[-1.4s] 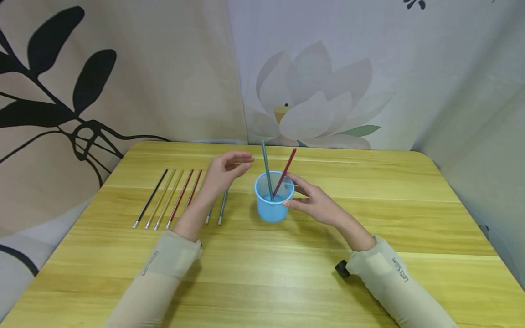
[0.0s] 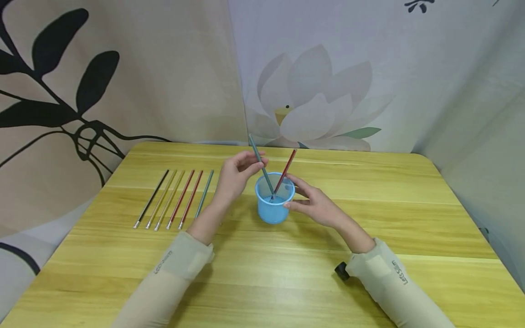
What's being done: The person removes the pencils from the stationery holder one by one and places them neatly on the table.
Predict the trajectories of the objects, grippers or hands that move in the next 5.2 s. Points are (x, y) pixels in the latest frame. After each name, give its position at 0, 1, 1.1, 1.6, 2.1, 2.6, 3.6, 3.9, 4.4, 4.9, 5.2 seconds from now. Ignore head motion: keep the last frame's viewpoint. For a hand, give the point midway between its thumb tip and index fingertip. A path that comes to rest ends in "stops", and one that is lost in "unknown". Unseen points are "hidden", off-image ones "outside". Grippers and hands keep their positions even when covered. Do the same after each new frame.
teal pencil: (262, 166) (224, 142) (219, 141) (187, 139) (158, 147) (135, 159) (126, 177) (127, 181) (127, 188) (131, 193) (133, 195)
left hand: (259, 159) (221, 134) (216, 132) (183, 131) (156, 138) (131, 146) (125, 165) (125, 169) (127, 176) (131, 181) (133, 183)

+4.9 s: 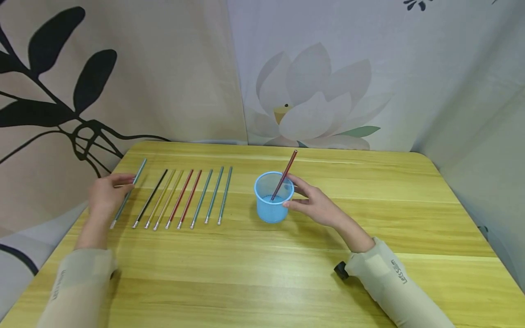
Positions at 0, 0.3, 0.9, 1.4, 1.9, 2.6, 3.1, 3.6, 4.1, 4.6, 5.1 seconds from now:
red pencil: (284, 175) (284, 175) (284, 175) (284, 175) (284, 175) (284, 175) (284, 175) (284, 175) (284, 175) (275, 161) (230, 142)
left hand: (130, 180) (131, 182) (133, 186) (135, 187) (135, 187) (151, 175) (202, 166) (256, 168) (280, 173) (273, 159) (228, 135)

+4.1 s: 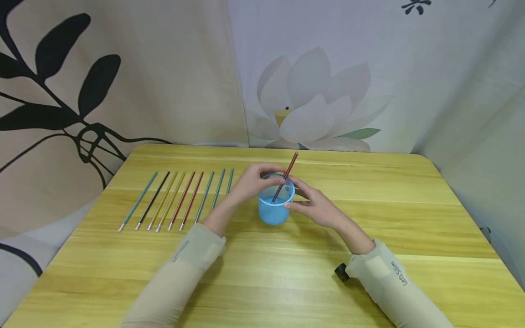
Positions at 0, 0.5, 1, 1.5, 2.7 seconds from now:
red pencil: (285, 178) (276, 163) (232, 145) (235, 189) (237, 206)
left hand: (281, 175) (274, 161) (229, 137) (231, 175) (236, 196)

